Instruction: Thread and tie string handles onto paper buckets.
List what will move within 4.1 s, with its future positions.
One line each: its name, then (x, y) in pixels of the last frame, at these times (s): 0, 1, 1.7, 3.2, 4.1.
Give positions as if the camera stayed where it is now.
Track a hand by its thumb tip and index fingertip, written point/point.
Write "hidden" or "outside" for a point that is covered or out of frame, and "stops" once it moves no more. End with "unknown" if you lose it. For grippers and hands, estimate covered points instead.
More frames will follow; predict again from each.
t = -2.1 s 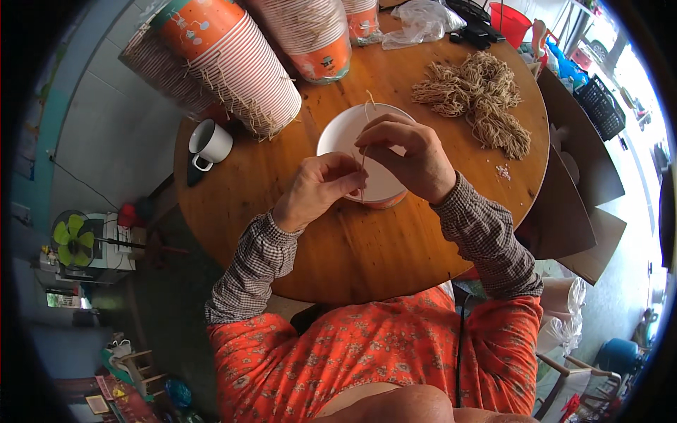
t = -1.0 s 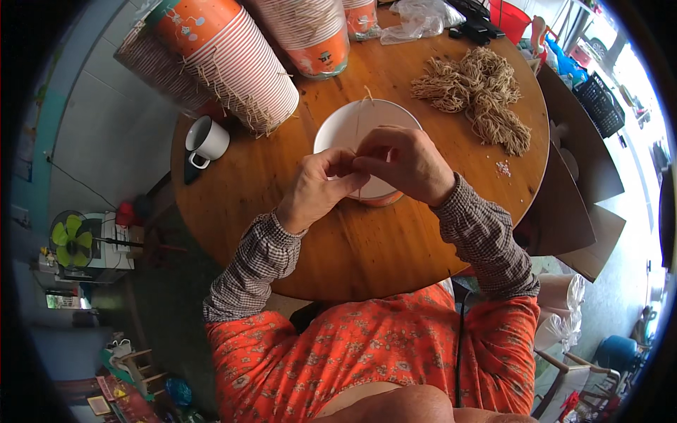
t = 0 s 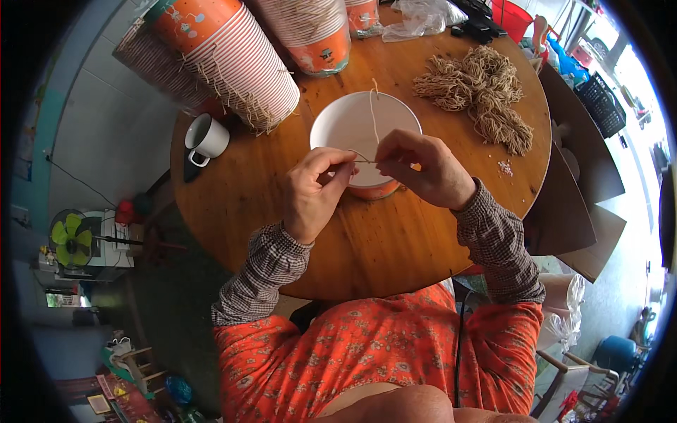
tan string handle: (368, 160) (358, 156) (356, 150) (368, 157) (365, 143)
left hand: (348, 164)/(352, 158) (344, 165)/(343, 157) (358, 174)/(358, 169) (357, 159)/(364, 158) (358, 154)/(360, 150)
right hand: (386, 166)/(383, 159) (372, 151)/(367, 143) (363, 138)/(355, 129) (374, 153)/(374, 153) (374, 141)/(377, 137)

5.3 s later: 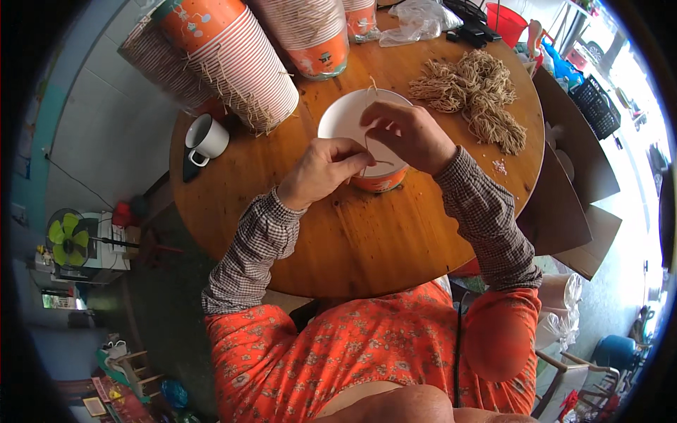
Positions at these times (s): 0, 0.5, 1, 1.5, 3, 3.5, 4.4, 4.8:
tan string handle: (367, 143) (370, 149) (373, 143) (378, 133) (372, 143) stops
left hand: (368, 157)/(372, 161) (362, 150)/(366, 159) (344, 139)/(354, 142) (376, 157)/(381, 152) (368, 152)/(366, 145) (354, 137)/(365, 143) (345, 163)/(347, 154) (368, 152)/(364, 146)
right hand: (373, 133)/(369, 126) (390, 155)/(391, 145) (392, 148)/(391, 143) (386, 149)/(379, 141) (384, 159)/(384, 151) (379, 158)/(379, 145) (383, 131)/(389, 127) (379, 143)/(381, 136)

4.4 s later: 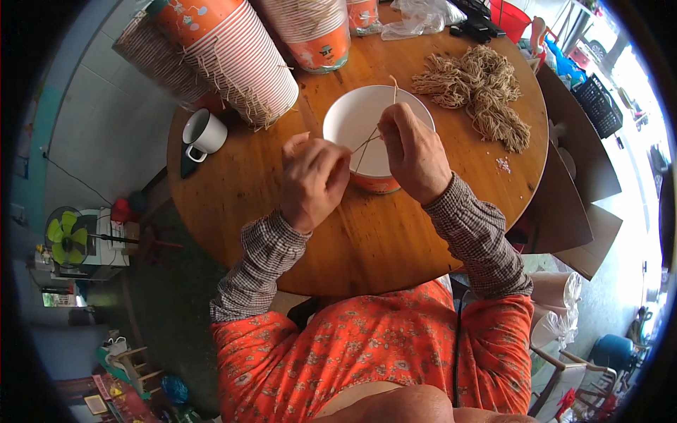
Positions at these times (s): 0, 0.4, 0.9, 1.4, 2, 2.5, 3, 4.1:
orange paper bucket with white inside: (377, 136) (374, 145) (368, 131) (367, 128) outside outside (180, 11) (180, 11)
tan string handle: (370, 139) (373, 139) (413, 129) (388, 185) (263, 70) (189, 19) (193, 34) hidden
left hand: (345, 161)/(348, 151) (370, 149)/(365, 143) (349, 174)/(342, 173) (356, 180)/(358, 173) (166, 28)/(170, 26) (165, 29)/(169, 28) (141, 52)/(143, 61) (447, 180)/(465, 154)
right hand: (386, 128)/(392, 123) (381, 140)/(384, 132) (447, 111)/(447, 108) (408, 201)/(401, 184) (450, 170)/(447, 156) (450, 172)/(447, 160) (444, 171)/(442, 160) (527, 193)/(529, 182)

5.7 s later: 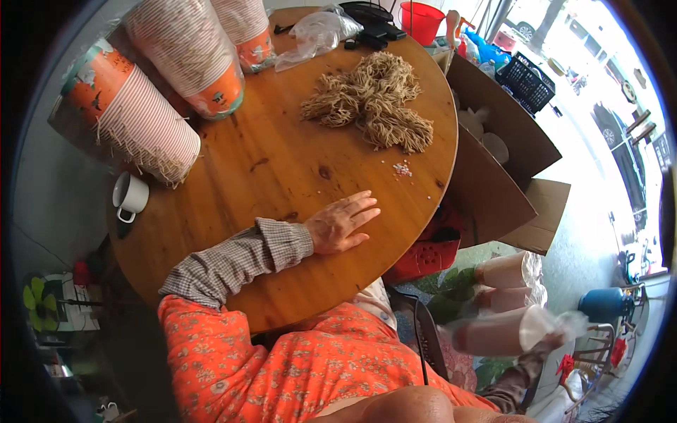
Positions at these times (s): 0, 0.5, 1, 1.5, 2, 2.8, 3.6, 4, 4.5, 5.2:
stack of nested paper buckets: (499, 332) hidden (252, 93) (248, 92) (268, 93) (283, 88) (281, 91) (288, 91) (285, 96) (304, 84)
clear plastic sleeve bag: (534, 330) (598, 33) (227, 101) (215, 105) (232, 105) (247, 109) (255, 129) (248, 130) (250, 137) (267, 111)
left hand: (364, 236)/(379, 210) (365, 224)/(371, 198) (370, 223)/(373, 201) (302, 218)/(301, 206) (271, 180)/(264, 165) (262, 239)/(270, 232) (274, 183)/(283, 185) (262, 184)/(269, 184) (245, 181)/(252, 180) (266, 81)/(294, 92)

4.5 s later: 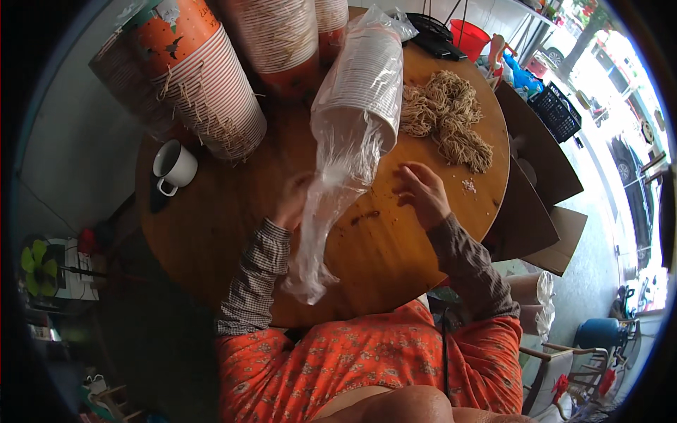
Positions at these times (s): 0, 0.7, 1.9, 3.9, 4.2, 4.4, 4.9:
stack of nested paper buckets: (361, 93) (377, 86) outside (347, 87) (347, 87) (347, 87) (377, 53)
clear plastic sleeve bag: (351, 132) (367, 117) (348, 33) outside outside outside (415, 78)
left hand: (314, 174)/(319, 173) (346, 74)/(370, 91) outside unknown
right hand: (406, 169)/(401, 170) (408, 71)/(391, 88) outside unknown

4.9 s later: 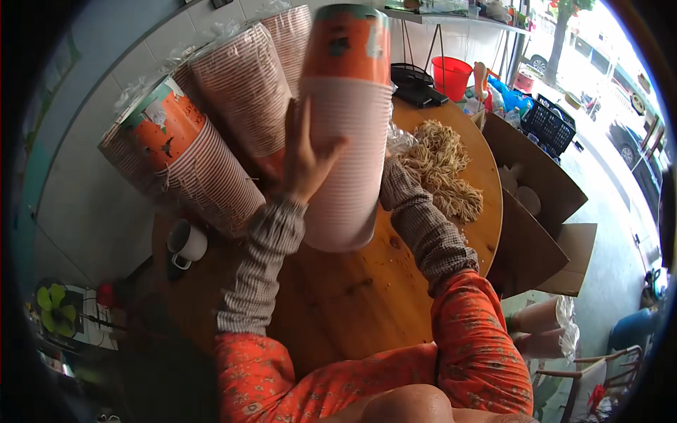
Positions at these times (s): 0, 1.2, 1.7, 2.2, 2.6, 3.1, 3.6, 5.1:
clear plastic sleeve bag: (398, 137) (425, 118) (396, 123) stops
tan string handle: hidden hidden hidden hidden hidden (439, 203) (411, 200) (392, 243)
left hand: (348, 147)/(305, 102) (324, 203)/(308, 182) (321, 215)/(312, 200) (318, 225)/(316, 216) (325, 243)/(323, 234) (345, 249)/(344, 241) (354, 250)/(355, 241) (333, 258)/(340, 270)
right hand: (367, 134)/(367, 123) (398, 121)/(402, 118) (406, 116)/(406, 110) (429, 208)/(430, 204) (427, 201)/(427, 199) (427, 192)/(428, 190) (413, 175)/(412, 171) (365, 272)/(365, 267)

